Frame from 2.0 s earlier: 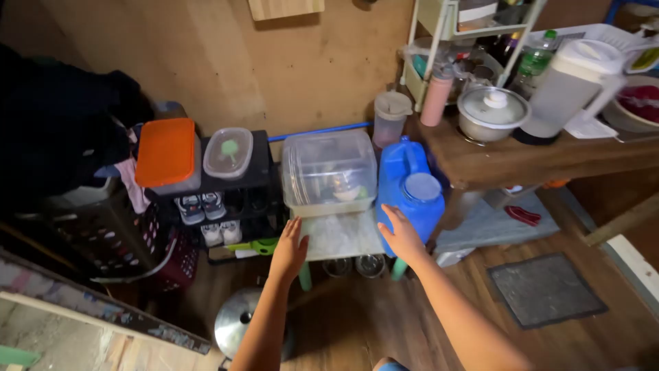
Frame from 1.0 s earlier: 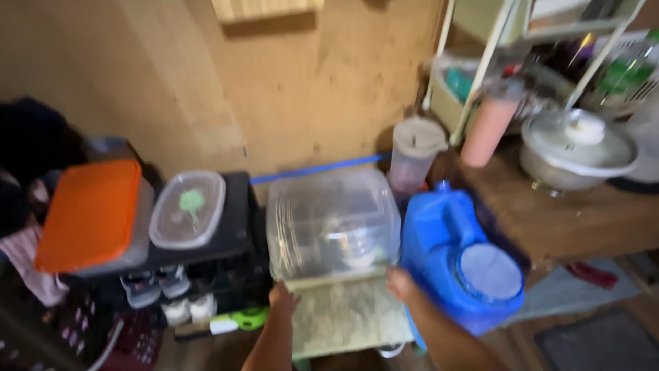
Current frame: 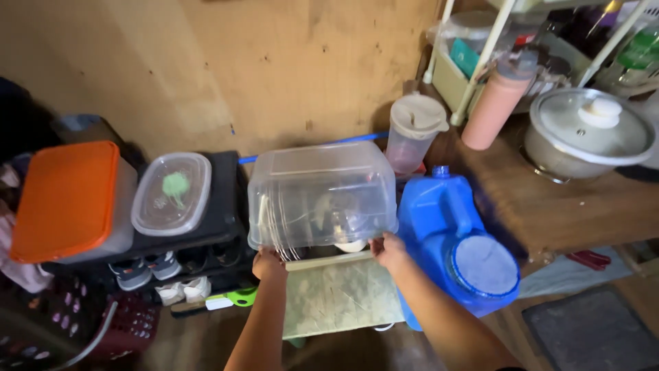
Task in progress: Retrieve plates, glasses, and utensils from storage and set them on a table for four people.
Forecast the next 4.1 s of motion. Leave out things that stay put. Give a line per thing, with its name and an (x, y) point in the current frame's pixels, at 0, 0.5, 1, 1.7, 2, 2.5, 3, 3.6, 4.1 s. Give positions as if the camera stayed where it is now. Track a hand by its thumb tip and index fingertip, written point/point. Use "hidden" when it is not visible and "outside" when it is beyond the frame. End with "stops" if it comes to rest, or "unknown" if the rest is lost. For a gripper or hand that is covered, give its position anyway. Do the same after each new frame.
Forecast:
clear plastic dish rack lid: (322, 196) (321, 143) (323, 108) (320, 106) (322, 109) (331, 120) stops
blue floral patterned plate: hidden hidden hidden hidden hidden hidden (299, 206) (300, 200) (324, 209)
left hand: (260, 249)/(266, 247) (261, 182)/(265, 190) (256, 112)/(258, 129) (246, 122)/(245, 124) (248, 133)/(248, 135) (246, 181)/(253, 184) (287, 334)/(285, 328) (288, 326)/(287, 321) (300, 267)/(300, 266)
right hand: (384, 232)/(378, 236) (387, 167)/(384, 170) (392, 96)/(397, 106) (398, 110)/(395, 109) (395, 118)/(394, 115) (323, 185)/(326, 181) (293, 223)/(297, 210) (298, 208)/(299, 204) (334, 201)/(335, 201)

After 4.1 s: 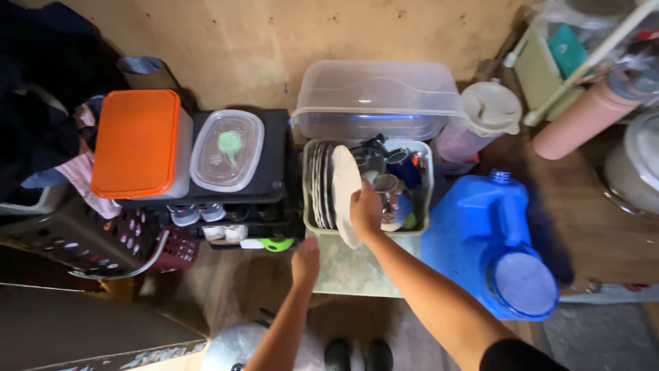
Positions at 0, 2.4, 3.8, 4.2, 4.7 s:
blue floral patterned plate: (347, 196) (247, 276) (421, 279) outside outside
blue floral patterned plate: hidden (331, 196) outside outside outside
left hand: (315, 243)/(316, 241) (210, 304)/(230, 301) (386, 247)/(397, 244) outside outside
right hand: (358, 190)/(359, 190) (341, 201)/(346, 201) outside outside unknown

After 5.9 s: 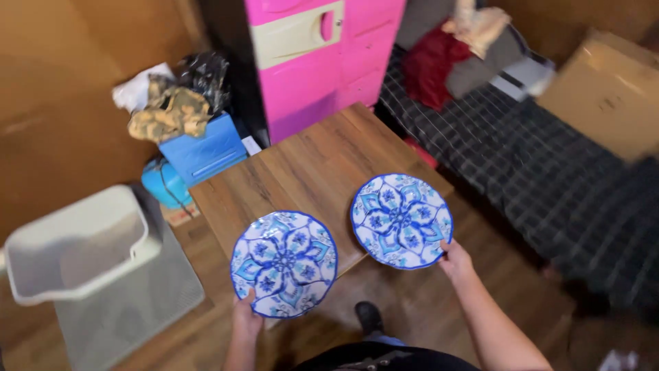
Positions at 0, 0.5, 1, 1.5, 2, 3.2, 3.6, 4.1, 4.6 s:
blue floral patterned plate: (284, 264) (321, 244) (321, 236) (314, 223) (318, 219) (325, 283) hidden hidden hidden
blue floral patterned plate: (402, 221) (393, 196) (383, 191) (379, 180) (379, 180) (377, 235) hidden hidden hidden
left hand: (256, 291)/(250, 281) (286, 288)/(272, 281) (290, 284)/(278, 282) (292, 273)/(285, 286) (289, 271)/(272, 294) outside outside unknown
right hand: (442, 241)/(438, 233) (427, 201)/(422, 194) (413, 192)/(409, 188) (410, 186)/(416, 177) (409, 188)/(419, 173) outside outside outside unknown

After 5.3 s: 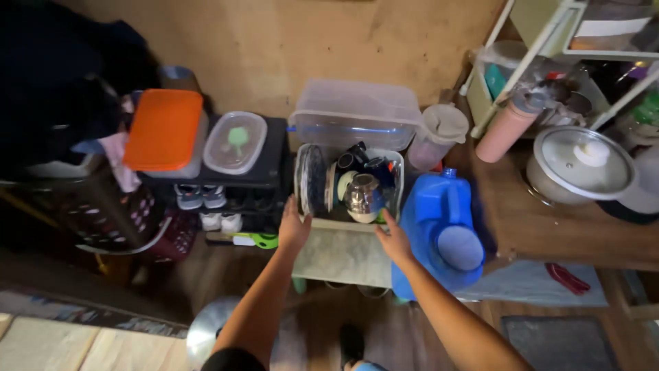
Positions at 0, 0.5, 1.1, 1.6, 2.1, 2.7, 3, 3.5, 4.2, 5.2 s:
blue floral patterned plate: hidden (317, 166) (317, 166) (317, 166) (315, 165) (319, 168) (324, 174) (285, 215) (246, 263) (243, 259)
left hand: (309, 215)/(292, 194) (320, 191)/(304, 165) (311, 186)/(311, 160) (311, 173)/(309, 152) (309, 168)/(308, 155) (318, 160)/(312, 155) (312, 165)/(307, 164) (244, 227)/(242, 223) (202, 297)/(205, 295) (202, 289)/(201, 284)
right hand: (374, 226)/(383, 208) (362, 212)/(369, 198) (361, 212)/(364, 202) (360, 211)/(360, 202) (358, 211)/(357, 204) (358, 208)/(356, 202) (354, 210)/(353, 204) (341, 222)/(338, 221) (318, 213)/(318, 204) (316, 219)/(314, 217)

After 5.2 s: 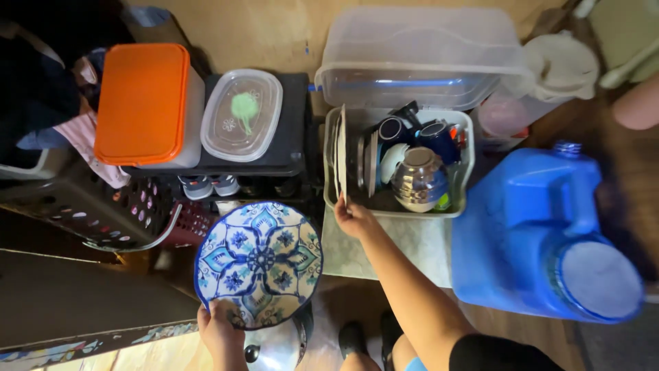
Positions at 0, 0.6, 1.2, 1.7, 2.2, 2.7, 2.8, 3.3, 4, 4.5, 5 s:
blue floral patterned plate: (258, 265) (251, 261) (328, 247) (582, 321) outside hidden hidden hidden hidden hidden hidden
blue floral patterned plate: (342, 157) (367, 214) (544, 287) outside hidden hidden hidden hidden hidden hidden hidden
left hand: (212, 302)/(212, 295) (187, 292)/(189, 281) (260, 254)/(262, 241) (493, 281)/(502, 268) outside unknown
right hand: (346, 197)/(344, 195) (407, 254)/(406, 253) (593, 368)/(589, 359) outside unknown

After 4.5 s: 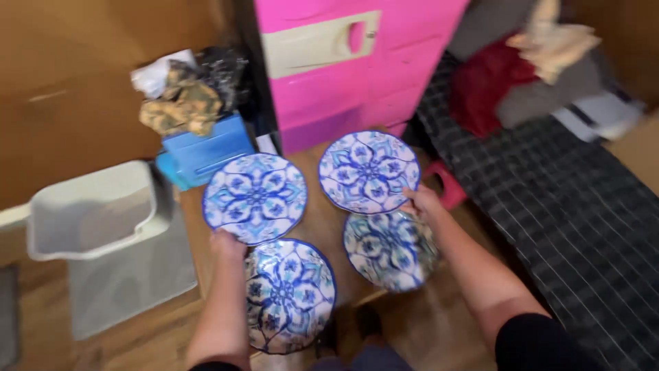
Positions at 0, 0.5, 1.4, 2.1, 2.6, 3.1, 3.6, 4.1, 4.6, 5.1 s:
blue floral patterned plate: (254, 199) (247, 201) (226, 212) (226, 212) (226, 212) hidden hidden hidden hidden hidden
blue floral patterned plate: (369, 172) (348, 159) (327, 170) (327, 170) (327, 170) hidden hidden hidden hidden hidden
left hand: (219, 223)/(221, 210) (217, 232)/(216, 228) (215, 246)/(205, 244) outside outside outside unknown
right hand: (402, 187)/(399, 183) (381, 170)/(380, 171) (395, 169)/(404, 167) (279, 255)/(269, 234) outside outside outside unknown

